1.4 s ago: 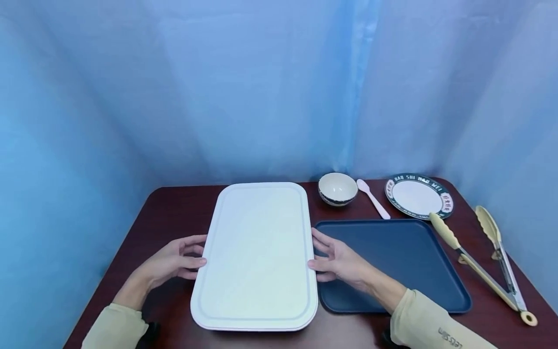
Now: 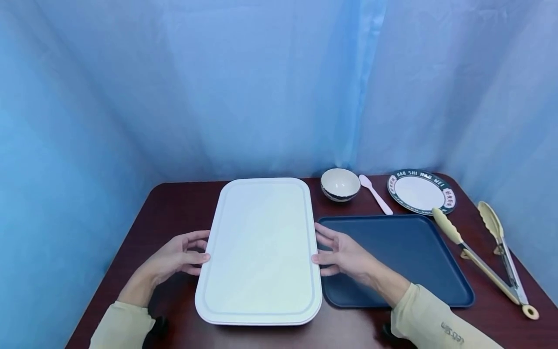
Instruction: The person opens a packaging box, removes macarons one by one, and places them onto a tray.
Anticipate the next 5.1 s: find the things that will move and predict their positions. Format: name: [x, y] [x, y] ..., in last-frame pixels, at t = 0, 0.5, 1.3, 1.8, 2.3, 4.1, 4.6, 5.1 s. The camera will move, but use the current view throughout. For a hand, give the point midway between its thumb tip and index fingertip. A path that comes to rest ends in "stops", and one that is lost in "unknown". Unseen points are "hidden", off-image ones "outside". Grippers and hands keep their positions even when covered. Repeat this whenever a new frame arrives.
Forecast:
white plastic box lid: [262, 247] [261, 248] [262, 247] [260, 245] [261, 244] [175, 218] [164, 232] [153, 245]
left hand: [219, 243] [219, 243] [217, 241] [217, 237] [218, 237] [133, 223] unknown

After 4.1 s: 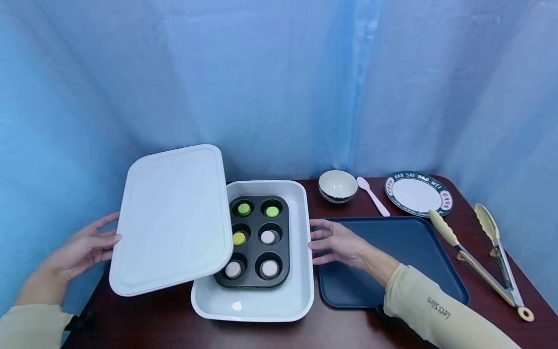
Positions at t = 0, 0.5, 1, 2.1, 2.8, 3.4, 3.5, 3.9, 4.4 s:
white plastic box lid: [173, 218] [161, 232] [150, 245] [157, 253] stops
right hand: [313, 231] [313, 229] [313, 229] [314, 229] [312, 229] [312, 229] [313, 229] [324, 222] [415, 211]

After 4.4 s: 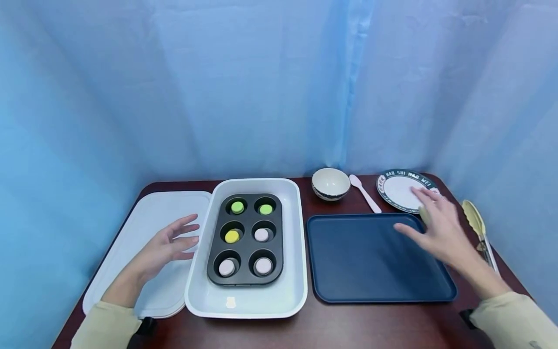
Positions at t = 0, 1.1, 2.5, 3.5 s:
metal tongs with yellow tips: [478, 238] [478, 238] [460, 232] hidden
right hand: [406, 207] [477, 246] [479, 234] unknown

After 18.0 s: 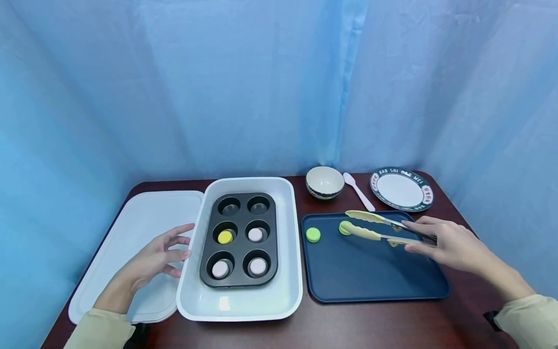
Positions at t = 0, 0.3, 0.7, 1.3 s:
metal tongs with yellow tips: [391, 231] [388, 229] [380, 218] hidden
right hand: [406, 234] [403, 234] [397, 224] unknown

